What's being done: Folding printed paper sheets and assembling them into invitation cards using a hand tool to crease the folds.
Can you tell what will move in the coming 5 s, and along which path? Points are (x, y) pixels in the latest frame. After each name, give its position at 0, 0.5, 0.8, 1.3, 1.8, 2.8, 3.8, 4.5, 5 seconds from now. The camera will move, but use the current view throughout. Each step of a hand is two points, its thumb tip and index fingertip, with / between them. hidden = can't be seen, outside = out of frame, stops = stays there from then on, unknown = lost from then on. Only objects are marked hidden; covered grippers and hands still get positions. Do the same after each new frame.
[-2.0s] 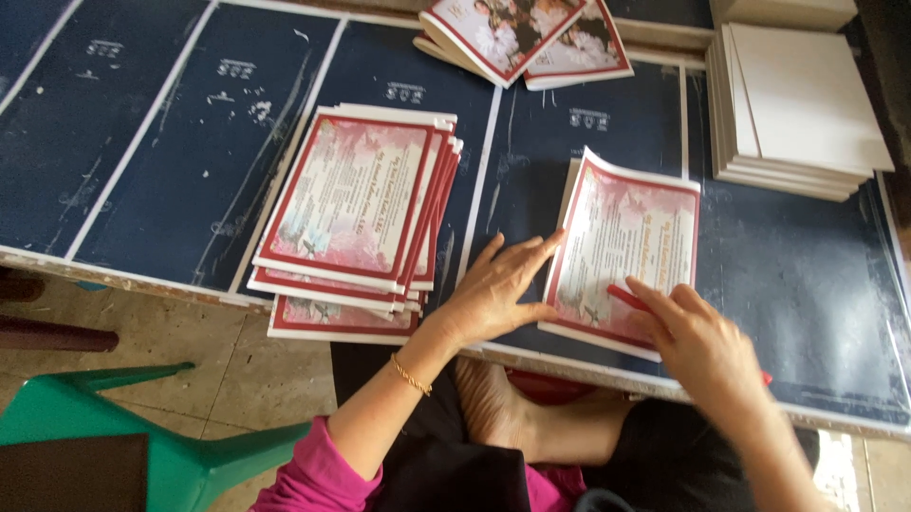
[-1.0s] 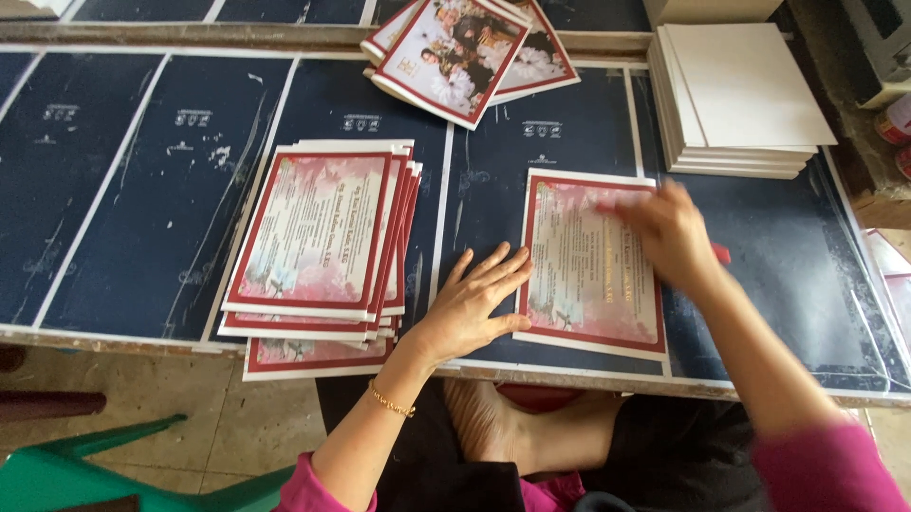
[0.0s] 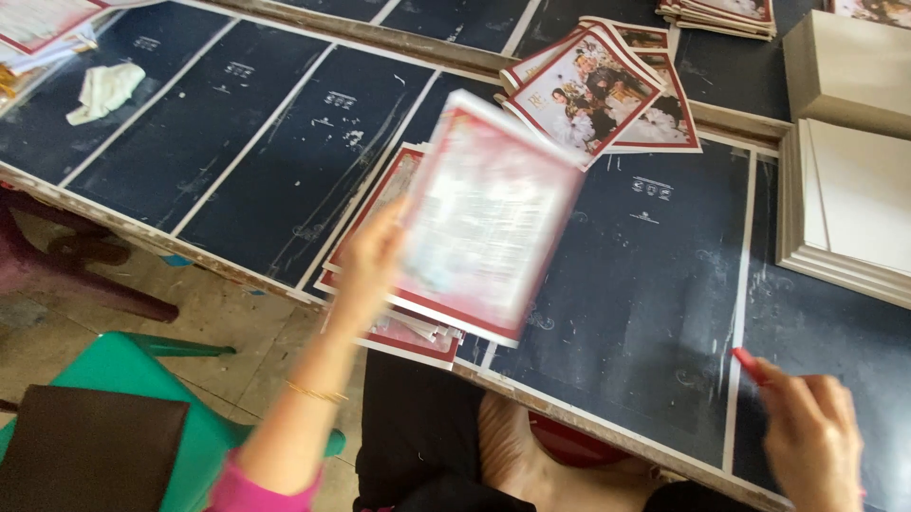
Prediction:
red creasing tool: (791, 410) (815, 407) (815, 406) (813, 403) (815, 404) (632, 468) (683, 450) outside outside
red-bordered invitation card: (484, 218) (443, 239) stops
red-bordered invitation card: hidden (538, 66) (557, 67) (555, 82) (568, 83) (660, 339) (683, 377) (732, 332) (709, 360)
white cardboard sheet: (864, 196) (864, 196) (864, 196) (864, 196) (864, 196) (864, 196) (864, 196) (864, 196) (892, 205)
left hand: (414, 234)/(421, 199) (518, 114)/(506, 98) (563, 110)/(554, 109) (602, 73)/(586, 77) (609, 69)/(600, 76) (561, 360)/(572, 335) (595, 395)/(591, 363) (546, 355)/(554, 321) (536, 346)/(550, 325)
right hand: (765, 387)/(753, 362) (782, 374)/(782, 350) (781, 371)/(780, 346) (779, 370)/(778, 345) (781, 371)/(780, 345) (575, 435)/(601, 387) (635, 435)/(647, 451) outside (899, 252)/outside

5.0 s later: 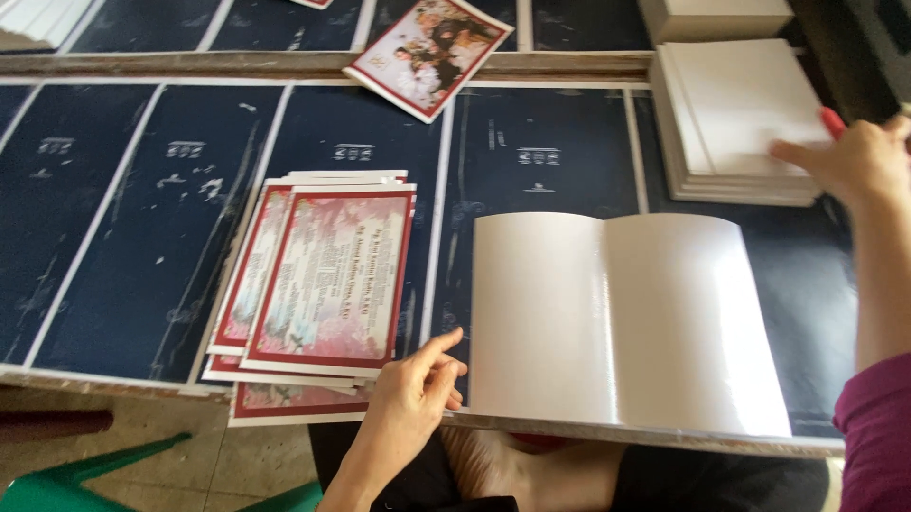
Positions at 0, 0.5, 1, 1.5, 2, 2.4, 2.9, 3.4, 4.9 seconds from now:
red creasing tool: (857, 149) (783, 248) (681, 386) (678, 383) (676, 378) (667, 496) (664, 393) (651, 380) (652, 216)
red-bordered invitation card: (615, 321) (615, 321) (615, 321) (615, 321) (615, 321) (611, 330) (579, 293) (572, 297) (581, 301)
white cardboard sheet: (754, 108) (674, 187) (548, 311) (537, 317) (519, 330) (524, 338) (502, 285) (494, 249) hidden
left hand: (452, 365)/(464, 334) (454, 346)/(458, 304) (475, 365)/(473, 323) (474, 368)/(463, 316) (487, 401)/(481, 329) (483, 407)/(480, 334) (501, 330)/(516, 300) (519, 370)/(505, 278) (519, 368)/(522, 306)

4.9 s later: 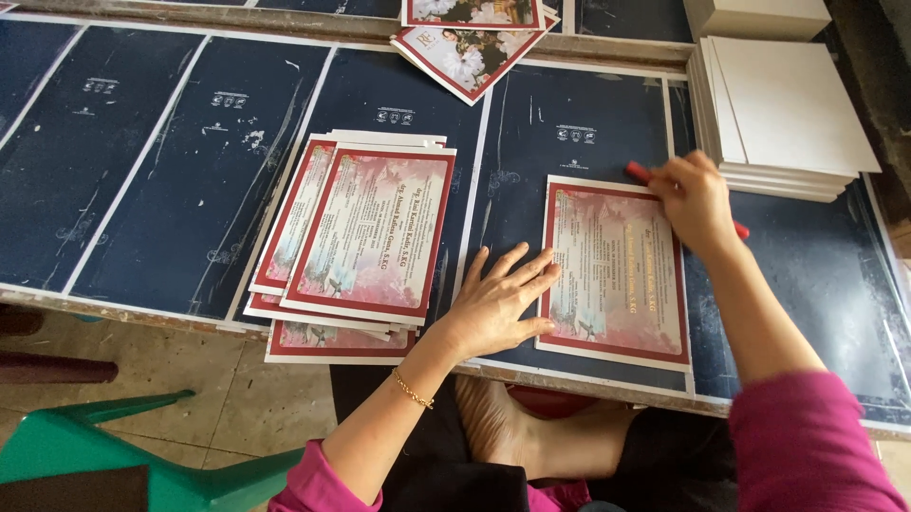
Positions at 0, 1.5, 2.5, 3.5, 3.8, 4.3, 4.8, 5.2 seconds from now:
red creasing tool: (688, 199) (762, 319) (669, 350) (607, 392) (602, 402) (670, 449) (640, 450) (641, 450)
red-bordered invitation card: (615, 272) (408, 226) stops
red-bordered invitation card: (470, 57) (474, 47) (661, 201) (658, 273) (655, 278) (627, 239) (593, 241) (588, 239)
left hand: (554, 328)/(559, 271) (486, 87)/(489, 82) (558, 239)/(566, 243) (574, 324)/(574, 297) (572, 328)/(570, 299) (559, 310)/(558, 291) (561, 301)/(552, 284) (571, 301)/(561, 276)
right hand: (652, 184)/(654, 187) (722, 289)/(727, 279) (633, 369)/(680, 316) (589, 355)/(585, 373) (586, 363)/(578, 360) (644, 405)/(633, 387) (634, 429)/(604, 393) (619, 424)/(604, 393)

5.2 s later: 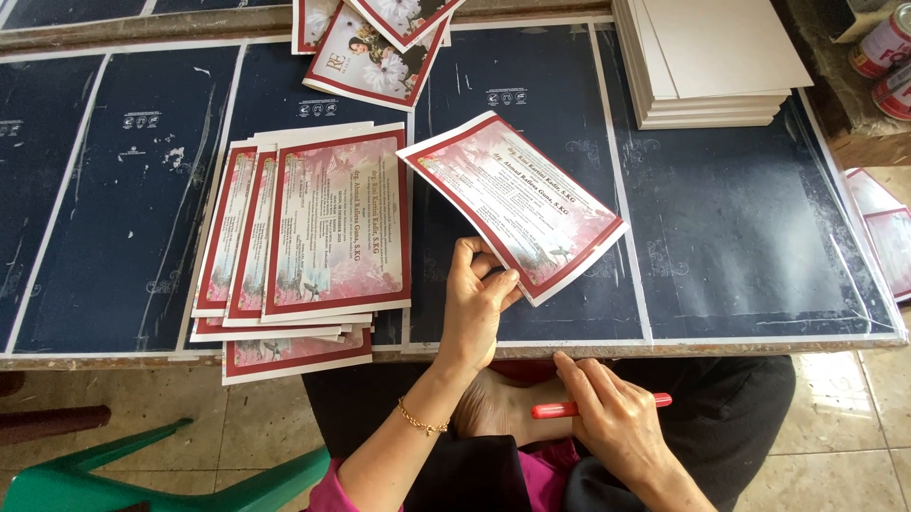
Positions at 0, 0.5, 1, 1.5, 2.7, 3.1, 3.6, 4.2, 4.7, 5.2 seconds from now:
red creasing tool: (602, 405) (615, 375) (590, 356) (646, 326) hidden (685, 312) (678, 314) (674, 314) (685, 431) (622, 328)
red-bordered invitation card: (512, 208) (540, 217) (557, 217) (584, 229) (627, 256) (627, 256) (627, 256) (627, 256) (615, 259) (554, 246)
white cardboard sheet: (727, 44) (727, 44) (727, 44) (727, 44) hidden (563, 235) (538, 257) (519, 272) (531, 261) (474, 198)
left hand: (513, 271)/(500, 248) (531, 284)/(519, 264) (532, 289)/(523, 262) (533, 300)/(537, 262) (477, 274)/(478, 259) (474, 292)/(467, 245) (472, 313)/(469, 265) (486, 336)/(481, 271) (481, 319)/(482, 258) (487, 296)/(491, 257)
right hand: (580, 383)/(561, 356) (590, 346)/(561, 318) (564, 323)/(556, 316) (615, 314)/(620, 320) unknown

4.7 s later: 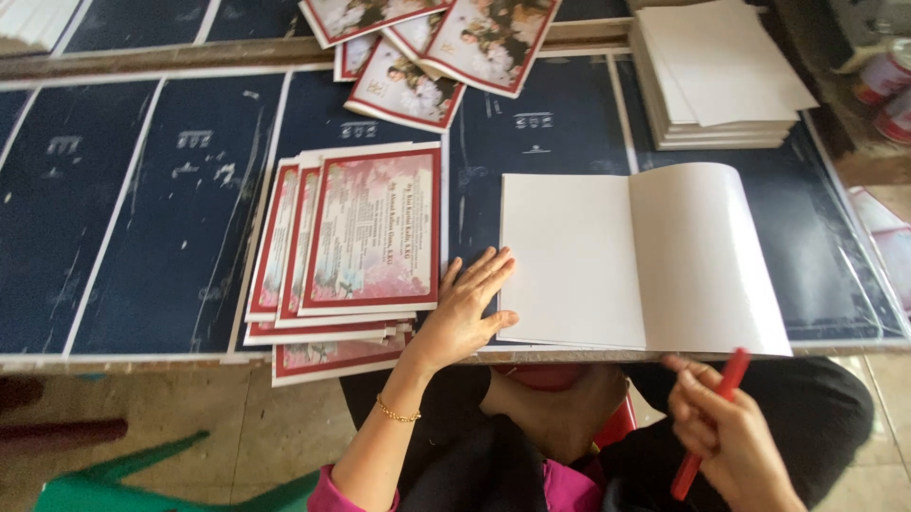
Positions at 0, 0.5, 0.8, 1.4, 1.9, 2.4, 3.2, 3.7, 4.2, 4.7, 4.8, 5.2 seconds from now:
red creasing tool: (710, 422) (649, 325) (640, 302) (613, 313) (601, 274) (647, 174) (482, 129) (424, 109) (684, 280) (587, 358) (590, 348) (600, 312)
red-bordered invitation card: (641, 262) (581, 251) (582, 251) (585, 254) (582, 263) (585, 265) (325, 255) (326, 247) stops
red-bordered invitation card: (406, 91) (406, 91) (406, 91) (406, 91) (406, 91) (406, 91) (407, 102) (468, 103) (528, 251) (530, 250) (537, 236) (546, 219)
white cardboard sheet: (569, 260) (517, 205) (516, 199) (518, 197) hidden hidden hidden hidden hidden hidden hidden hidden
left hand: (516, 318)/(516, 262) (519, 297)/(522, 262) (531, 292)/(511, 218) (531, 322)/(517, 231) (531, 317)/(506, 242) (532, 304)/(542, 247) (280, 265)/(260, 219) (314, 306)/(313, 270) (469, 280)/(480, 267) (492, 288)/(508, 272) (497, 285)/(514, 266) (514, 287)/(518, 259)
right hand: (675, 378)/(666, 373) (618, 317)/(598, 288) (569, 307)/(573, 253) (573, 305)/(578, 295) (562, 252)/(552, 258) (625, 155)/(619, 149) (437, 136)/(439, 118) (404, 107)/(388, 84) (632, 268)/(613, 252) (556, 350)/(530, 331) (559, 340)/(532, 315) (556, 319)/(579, 326)

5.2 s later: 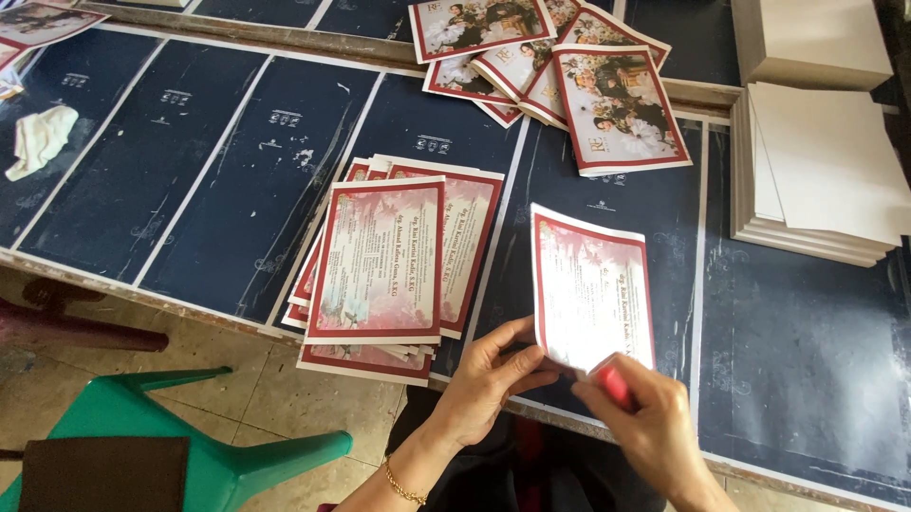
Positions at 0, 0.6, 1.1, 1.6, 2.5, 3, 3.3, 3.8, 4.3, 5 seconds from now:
red creasing tool: (623, 395) (859, 432) outside (898, 288) (705, 391) (702, 388) (659, 417) (701, 422) (670, 378) (629, 264)
red-bordered invitation card: (592, 294) (654, 302) (655, 328) (655, 328) (655, 328) (655, 328) (644, 330) (631, 304) (606, 300) (609, 308)
white cardboard sheet: (827, 159) (827, 159) (831, 158) (806, 143) (586, 310) (566, 312) (568, 320) (572, 285) (555, 236) hidden
left hand: (542, 349)/(554, 317) (509, 352)/(508, 304) (501, 339)/(487, 294) (528, 321)/(525, 274) (514, 343)/(513, 287) (520, 370)/(525, 305) (516, 378)/(523, 312) (546, 338)/(557, 300) (543, 363)/(551, 276) (546, 367)/(547, 270)
right hand: (576, 388)/(598, 402) (802, 419)/(809, 434) (849, 209)/(891, 213) (820, 248)/(847, 245) (639, 380)/(661, 372) (637, 376)/(642, 343) (635, 420)/(627, 409) (660, 399)/(641, 367) (599, 373)/(598, 316) (592, 245)/(583, 252)

